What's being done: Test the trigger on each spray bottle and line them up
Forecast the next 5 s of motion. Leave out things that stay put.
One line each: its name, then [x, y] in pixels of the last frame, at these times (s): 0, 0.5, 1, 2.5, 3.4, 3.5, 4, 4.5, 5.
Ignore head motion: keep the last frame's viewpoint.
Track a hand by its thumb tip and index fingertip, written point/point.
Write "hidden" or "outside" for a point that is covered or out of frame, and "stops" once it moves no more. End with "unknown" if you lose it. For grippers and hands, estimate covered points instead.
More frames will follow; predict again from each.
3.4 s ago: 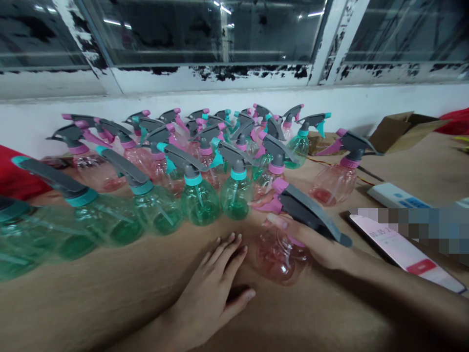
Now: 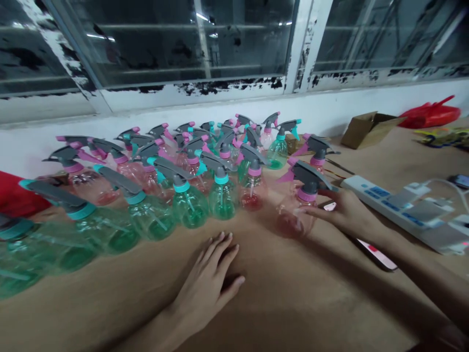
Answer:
pink spray bottle: [298, 209] [287, 185] hidden [280, 180] stops
pink spray bottle: [315, 166] [315, 166] [315, 166] [325, 222] [242, 267] [241, 268] [242, 261] [245, 257] [246, 258]
left hand: [241, 277]/[239, 250] [269, 268]/[274, 247] [277, 260]/[283, 240] [299, 258]/[289, 212] [261, 301]/[242, 237] [259, 305]/[240, 240] [231, 299]/[222, 249] [231, 296]/[225, 254] [230, 295]/[226, 253]
right hand: [300, 210]/[300, 200] [288, 178]/[292, 174] unknown

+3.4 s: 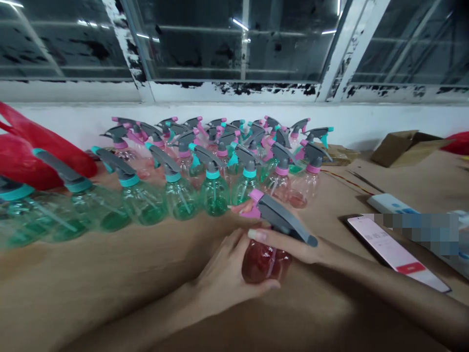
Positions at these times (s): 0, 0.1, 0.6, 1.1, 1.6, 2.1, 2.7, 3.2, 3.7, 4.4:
pink spray bottle: [265, 252] [263, 253] [269, 243] stops
left hand: [278, 288]/[265, 227] [276, 292]/[262, 229] [244, 283]/[240, 236] [245, 280]/[242, 242] stops
right hand: [253, 239]/[240, 215] [251, 236]/[240, 216] [253, 224]/[248, 214] [254, 226]/[246, 213] [258, 217]/[264, 224] [255, 224]/[247, 213] [255, 225]/[247, 213] [256, 225]/[248, 211] [255, 221]/[250, 214] [256, 219]/[251, 209]

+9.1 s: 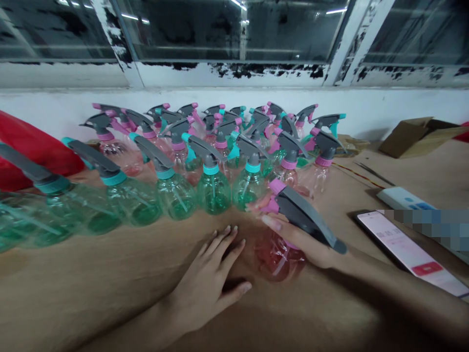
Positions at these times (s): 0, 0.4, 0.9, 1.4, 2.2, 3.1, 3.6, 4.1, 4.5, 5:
pink spray bottle: [282, 249] [282, 251] [281, 250] [281, 251] [283, 244] [282, 244] [292, 245] [368, 185] [341, 174] [340, 173]
left hand: [248, 285]/[245, 244] [248, 284]/[245, 243] [248, 284]/[245, 243] [248, 285]/[245, 243] [248, 284]/[245, 244] [247, 283]/[244, 243] [246, 276]/[246, 242] [301, 264]/[310, 243] [317, 255]/[330, 239] [314, 256]/[326, 238]
right hand: [264, 222]/[259, 216] [263, 225]/[257, 216] [263, 226]/[256, 211] [263, 227]/[255, 210] [270, 211]/[271, 217] [266, 231]/[264, 223] [293, 252]/[293, 232] [393, 168]/[386, 168] [352, 157]/[349, 160] [348, 165]/[350, 155]

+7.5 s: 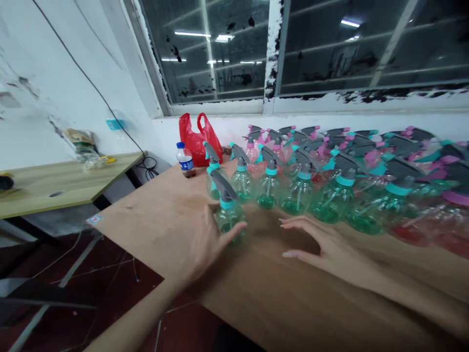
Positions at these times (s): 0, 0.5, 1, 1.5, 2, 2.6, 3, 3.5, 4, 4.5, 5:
green spray bottle: hidden [395, 258] [467, 273] outside outside outside outside outside outside outside outside
right hand: [289, 253]/[283, 229] [381, 234]/[372, 206] [449, 233]/[423, 210] [450, 225]/[421, 216] [445, 230]/[427, 234] [450, 229]/[426, 211] [452, 230]/[425, 213] [450, 229]/[424, 208] [453, 226]/[443, 229] [453, 229]/[433, 209] [456, 229]/[431, 210]

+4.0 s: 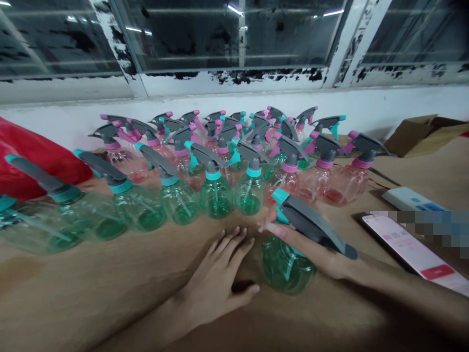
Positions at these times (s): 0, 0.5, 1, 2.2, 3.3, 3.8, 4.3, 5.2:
right hand: [270, 228]/[269, 229] [269, 233]/[258, 213] [270, 233]/[258, 213] [270, 234]/[257, 207] [272, 227]/[276, 232] [271, 232]/[262, 213] [272, 232]/[259, 211] [271, 232]/[264, 210]

